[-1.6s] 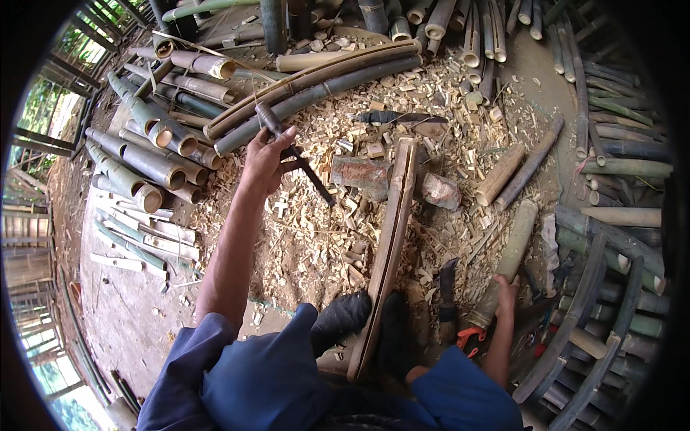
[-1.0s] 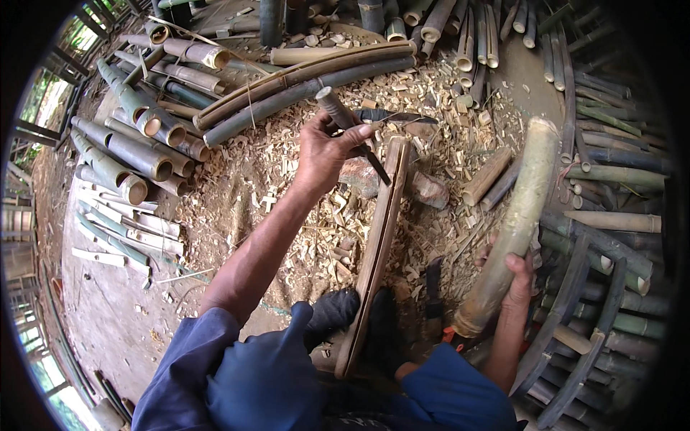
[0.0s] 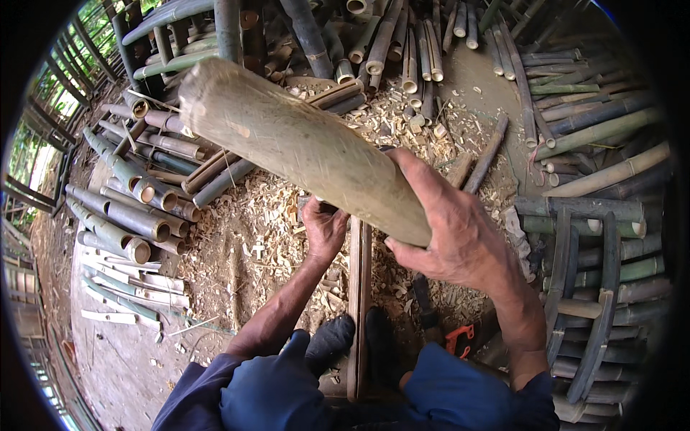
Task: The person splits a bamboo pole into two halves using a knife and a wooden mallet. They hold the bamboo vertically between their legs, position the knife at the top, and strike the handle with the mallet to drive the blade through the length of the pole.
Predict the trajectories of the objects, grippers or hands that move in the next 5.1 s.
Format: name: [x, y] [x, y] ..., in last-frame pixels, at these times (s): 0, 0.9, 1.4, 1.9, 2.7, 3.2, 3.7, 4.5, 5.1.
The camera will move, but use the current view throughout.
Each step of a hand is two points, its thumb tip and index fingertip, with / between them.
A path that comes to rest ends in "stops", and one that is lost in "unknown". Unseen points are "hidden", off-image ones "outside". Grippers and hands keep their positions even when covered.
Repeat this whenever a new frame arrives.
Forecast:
chisel with wooden handle: [327, 207] [368, 287] [410, 177] [398, 179] [314, 247] [236, 282] [240, 274] stops
thick greenish bamboo mallet: [318, 154] [442, 147] [501, 214] [514, 197] [491, 244] [470, 252] stops
hooked knife with wrapped wooden handle: [426, 308] [426, 308] [426, 308] [426, 308] [426, 308] [426, 308] [436, 291] [386, 252] [394, 242]
left hand: [356, 203]/[345, 189] [374, 279]/[377, 268] [427, 190]/[416, 191] [420, 190]/[411, 188] [320, 255]/[318, 246] [276, 261]/[268, 250] [370, 260]/[357, 257] [370, 261]/[352, 260] [371, 258]/[362, 253]
right hand: [399, 243]/[396, 162] [453, 250]/[484, 183] [482, 263]/[507, 221] [488, 256]/[521, 210] [479, 247]/[494, 238] [429, 307]/[439, 294] [433, 285]/[432, 278] [388, 240]/[378, 234] [391, 231]/[387, 216]

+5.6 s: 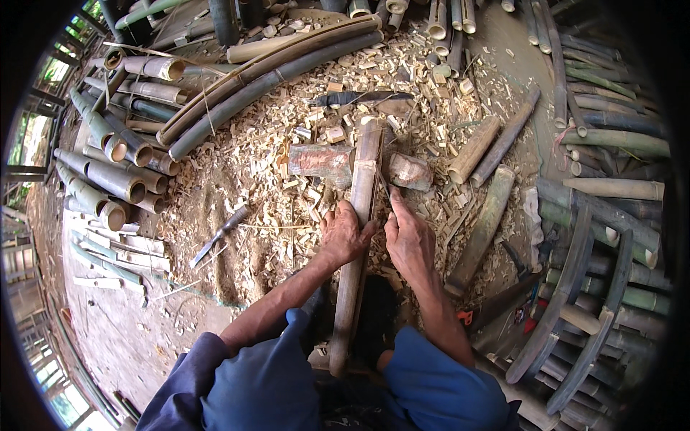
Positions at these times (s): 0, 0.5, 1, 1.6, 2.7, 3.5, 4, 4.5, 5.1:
slotted tan bamboo pole: [355, 246] [355, 248] [355, 253] [355, 252] [353, 249] [355, 249] [356, 247] [359, 208] [358, 209]
hooked knife with wrapped wooden handle: [390, 196] [388, 199] [393, 222] [386, 209] [390, 202] [393, 193] [422, 247] [421, 269] [387, 275]
left hand: [374, 227]/[348, 214] [376, 226]/[348, 216] [374, 221]/[348, 207] [375, 226]/[348, 209] [371, 222]/[358, 197] [376, 225]/[342, 204] [363, 244]/[337, 196] [332, 245]/[319, 235] [359, 240]/[338, 215]
right hand: [393, 220]/[397, 190] [387, 214]/[393, 192] [388, 201]/[390, 192] [384, 185]/[388, 181] [389, 179]/[384, 170] [392, 175]/[386, 165] [418, 233]/[412, 215] [416, 254]/[410, 237] [386, 257]/[374, 245]

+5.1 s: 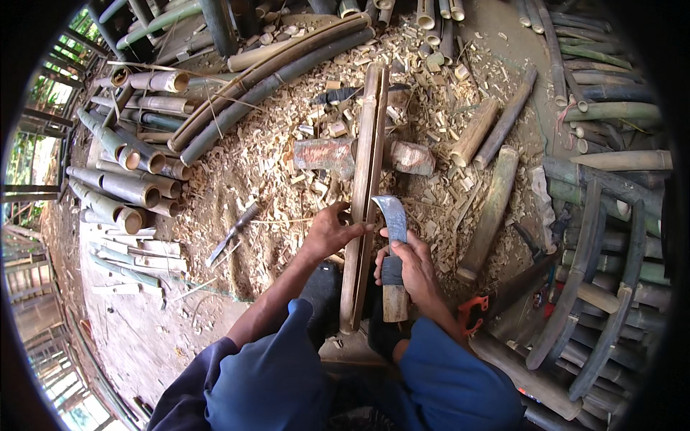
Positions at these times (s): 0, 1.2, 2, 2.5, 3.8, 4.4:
hooked knife with wrapped wooden handle: [395, 256] [401, 248] [393, 202] [399, 154] [385, 224] [389, 232]
left hand: [368, 228]/[348, 206] [374, 227]/[362, 219] [372, 226]/[360, 218] [373, 229]/[362, 221] [379, 231]/[358, 220] [378, 228]/[356, 218]
right hand: [395, 241]/[383, 232] [404, 232]/[393, 220] [396, 187]/[385, 177] [401, 137]/[390, 130] [387, 246]/[392, 223] [387, 218]/[392, 220]

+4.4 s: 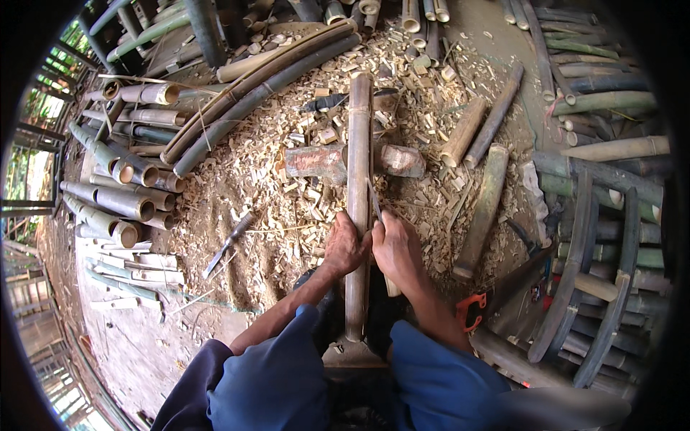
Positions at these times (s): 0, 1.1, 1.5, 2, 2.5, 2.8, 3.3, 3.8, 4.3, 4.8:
slotted tan bamboo pole: [358, 206] [358, 228] [361, 238] [363, 236] [359, 239] stops
hooked knife with wrapped wooden handle: [382, 235] [381, 191] [381, 209] [391, 177] [382, 163] [389, 211] [433, 226] [426, 238] [388, 286] [404, 197]
left hand: [371, 231]/[348, 222] [374, 253]/[353, 238] [376, 237]/[350, 223] [380, 234]/[353, 221] [372, 238]/[361, 218] [369, 237]/[363, 223] [359, 147]/[365, 141] [349, 223]/[330, 203] [363, 272]/[356, 256] [372, 267]/[359, 245]
right hand: [379, 221]/[384, 223] [376, 175]/[379, 175] [378, 195]/[378, 196] [378, 159]/[381, 161] [381, 138]/[375, 141] [386, 194]/[381, 202] [434, 207]/[428, 199] [423, 232]/[419, 210] [381, 295]/[387, 286] [393, 192]/[398, 167]

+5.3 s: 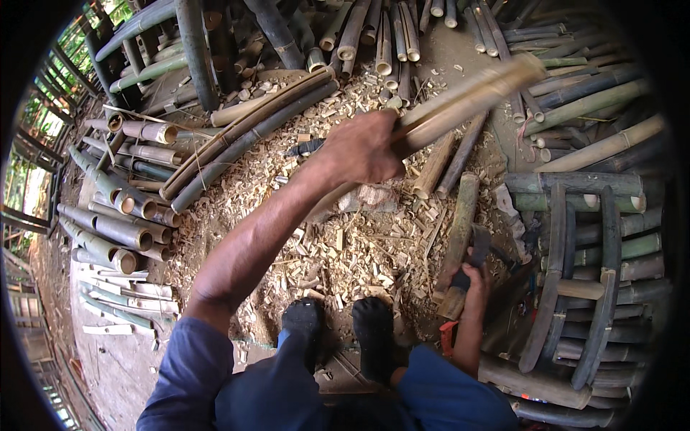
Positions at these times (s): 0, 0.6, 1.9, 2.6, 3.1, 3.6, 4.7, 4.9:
slotted tan bamboo pole: [404, 135] [333, 238] [338, 237] [337, 235] [341, 235] [338, 221] stops
hooked knife with wrapped wooden handle: [466, 272] [430, 283] [354, 265] [356, 205] [387, 185] [363, 279] [352, 227] [352, 207]
left hand: [393, 167]/[391, 144] [330, 264]/[351, 251] [345, 295]/[336, 285] [347, 296]/[336, 285] [346, 293]/[339, 277] [347, 270]/[339, 256] [351, 279]/[331, 272] [353, 279]/[331, 273]
right hand: [469, 264]/[473, 246] [428, 278]/[428, 260] [351, 255]/[345, 245] [354, 190]/[347, 192] [379, 174]/[370, 164] [356, 288]/[361, 277] [344, 212]/[357, 190] [341, 180]/[350, 168]

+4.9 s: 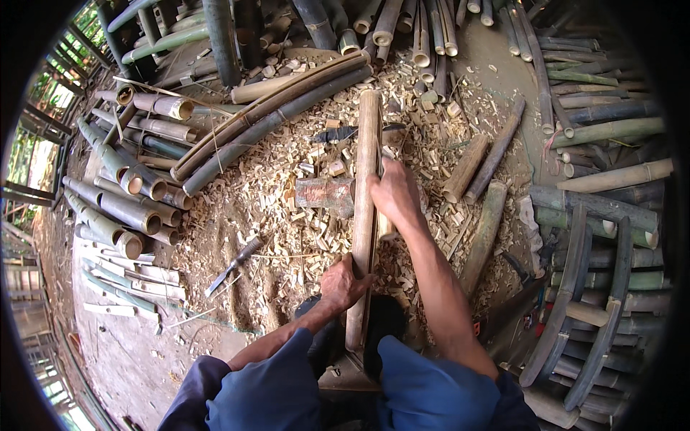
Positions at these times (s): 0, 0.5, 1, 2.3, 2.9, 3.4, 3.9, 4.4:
hooked knife with wrapped wooden handle: [384, 205] [392, 142] [385, 289] [387, 288] [396, 236] [399, 209] [406, 195] [393, 141]
left hand: [374, 278]/[352, 269] [372, 277]/[360, 267] [364, 275]/[362, 262] [374, 264]/[354, 247] [373, 266]/[349, 259] stops
right hand: [376, 175]/[385, 163] [383, 130]/[387, 126] [374, 297]/[380, 293] [380, 282]/[379, 269] [390, 225]/[386, 224] [392, 190]/[385, 190] [402, 179]/[395, 176] [388, 125]/[385, 123]

